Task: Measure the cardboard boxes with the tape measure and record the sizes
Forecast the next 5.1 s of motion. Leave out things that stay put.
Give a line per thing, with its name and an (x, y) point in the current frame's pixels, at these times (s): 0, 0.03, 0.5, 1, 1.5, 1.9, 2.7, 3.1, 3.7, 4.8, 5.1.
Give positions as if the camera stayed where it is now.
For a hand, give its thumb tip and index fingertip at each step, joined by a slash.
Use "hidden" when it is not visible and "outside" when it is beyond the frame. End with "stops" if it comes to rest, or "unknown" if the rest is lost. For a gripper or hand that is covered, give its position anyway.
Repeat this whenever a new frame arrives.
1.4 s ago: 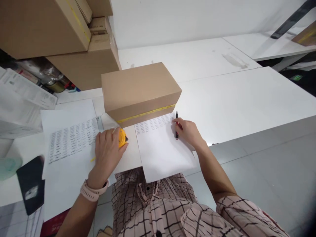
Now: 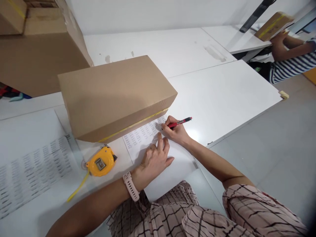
yellow tape measure: (101, 163) (101, 163) (101, 163) (101, 163) (101, 163) (101, 163) (101, 163) (101, 163) (101, 163) (144, 186) (165, 211)
red and black pen: (177, 123) (177, 124) (176, 124) (176, 124) (176, 124) (177, 124) (178, 123) (178, 123) (187, 129) (178, 132) (178, 132)
left hand: (171, 156)/(166, 139) (171, 156)/(166, 139) (171, 156)/(165, 139) (171, 156)/(166, 139) (171, 156)/(165, 139) (171, 156)/(166, 139) (171, 156)/(165, 139) (171, 156)/(165, 139) (171, 156)/(165, 139) (155, 197)/(145, 171) (180, 228)/(167, 188)
right hand: (160, 124)/(168, 128) (160, 125)/(168, 129) (161, 125)/(167, 129) (160, 125)/(168, 129) (161, 125)/(168, 129) (161, 124)/(169, 128) (162, 123)/(169, 128) (161, 124)/(169, 128) (181, 124)/(176, 121) (190, 157)/(180, 152) (189, 220)/(173, 197)

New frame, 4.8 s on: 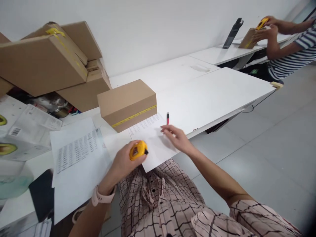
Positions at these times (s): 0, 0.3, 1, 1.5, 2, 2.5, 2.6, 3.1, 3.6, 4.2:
yellow tape measure: (138, 151) (147, 157) (71, 108) (86, 109) (131, 145) (141, 132) (145, 134) (132, 133) (100, 129) (124, 121)
cardboard box with yellow tape: (128, 105) (128, 105) (128, 105) (128, 105) (128, 105) (128, 105) (128, 105) (128, 105) (126, 105) (123, 98)
left hand: (143, 152)/(139, 142) (154, 162)/(149, 144) (71, 99)/(72, 105) (83, 101)/(86, 106) (121, 136)/(126, 125) (132, 122)/(141, 122) (139, 126)/(147, 124) (137, 130)/(139, 125) (105, 127)/(100, 122) (130, 120)/(126, 114)
right hand: (167, 130)/(162, 129) (154, 149)/(151, 147) (147, 79)/(151, 83) (140, 85)/(145, 91) (128, 73)/(134, 78) (124, 81)/(127, 88) (124, 81)/(128, 88) (125, 66)/(128, 75) (142, 85)/(140, 88) (121, 70)/(123, 75)

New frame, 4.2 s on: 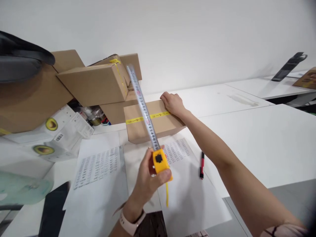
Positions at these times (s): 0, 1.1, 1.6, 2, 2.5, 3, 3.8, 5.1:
yellow tape measure: (161, 165) (190, 189) (179, 203) (179, 214) (178, 215) (146, 176) (141, 174) (141, 174)
cardboard box with yellow tape: (154, 120) (152, 122) (150, 122) (152, 134) (150, 132) stops
red and black pen: (202, 165) (202, 165) (202, 165) (202, 165) (202, 165) (204, 166) (199, 158) (203, 156)
left hand: (170, 168)/(161, 150) (203, 203)/(190, 186) (191, 220)/(177, 187) (190, 235)/(180, 201) (185, 234)/(167, 185) (150, 179)/(143, 164) (198, 186)/(193, 168) (196, 190)/(191, 172)
right hand: (162, 96)/(161, 100) (165, 101)/(156, 101) (161, 102)/(161, 101) (181, 138)/(174, 129) (206, 165)/(213, 140) (199, 156)/(200, 153) (185, 156)/(186, 154) (186, 154)/(192, 159)

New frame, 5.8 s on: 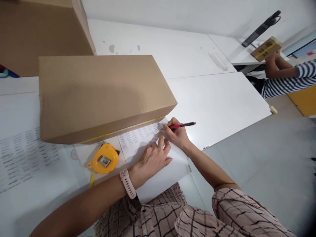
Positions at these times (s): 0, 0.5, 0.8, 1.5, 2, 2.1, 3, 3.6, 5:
yellow tape measure: (105, 159) (105, 159) (105, 159) (105, 159) (105, 159) (105, 159) (113, 157) (158, 214) outside
red and black pen: (180, 125) (181, 125) (181, 125) (182, 124) (182, 124) (184, 124) (177, 134) stops
left hand: (169, 156)/(165, 140) (169, 157)/(165, 141) (169, 157)/(165, 141) (169, 157)/(165, 141) (170, 157)/(165, 141) (169, 157)/(165, 141) (125, 159)/(117, 143) (172, 231)/(165, 179) outside
right hand: (163, 125)/(169, 129) (163, 124)/(170, 129) (164, 125)/(170, 129) (164, 124)/(170, 128) (165, 124)/(170, 129) (167, 122)/(172, 127) (186, 125)/(178, 117) (171, 205)/(156, 196) (152, 74)/(147, 70)

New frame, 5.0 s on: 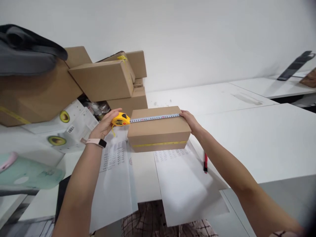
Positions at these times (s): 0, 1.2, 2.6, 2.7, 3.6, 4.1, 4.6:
yellow tape measure: (121, 120) (173, 176) (133, 139) (133, 136) (189, 168) (191, 167) (178, 187)
cardboard box with yellow tape: (159, 129) (159, 129) (165, 125) (165, 123) (158, 115) (158, 114) (161, 128)
left hand: (120, 112)/(122, 110) (172, 173)/(179, 166) (135, 135)/(133, 129) (136, 132)/(134, 127) (198, 174)/(189, 163) (201, 177)/(190, 162) (187, 196)/(175, 173)
right hand: (179, 113)/(177, 112) (160, 105)/(162, 106) (181, 96)/(185, 105) (179, 93)/(182, 102) (163, 89)/(170, 98) (163, 90)/(170, 97) (175, 109)/(178, 113)

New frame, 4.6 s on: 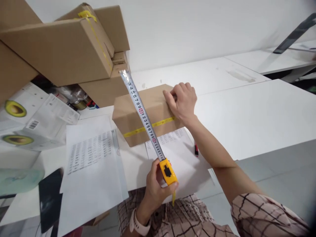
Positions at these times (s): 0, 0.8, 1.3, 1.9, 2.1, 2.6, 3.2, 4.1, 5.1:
yellow tape measure: (168, 172) (170, 185) (144, 145) (122, 111) stops
red and black pen: (196, 149) (196, 149) (197, 142) (215, 141) (211, 140) (198, 128) stops
left hand: (176, 182)/(165, 160) (177, 198)/(166, 164) unknown
right hand: (163, 90)/(166, 96) (212, 132)/(203, 145) (193, 135)/(197, 133) (205, 134)/(209, 133) (197, 129)/(196, 133) (182, 129)/(188, 132) (181, 129)/(189, 134) stops

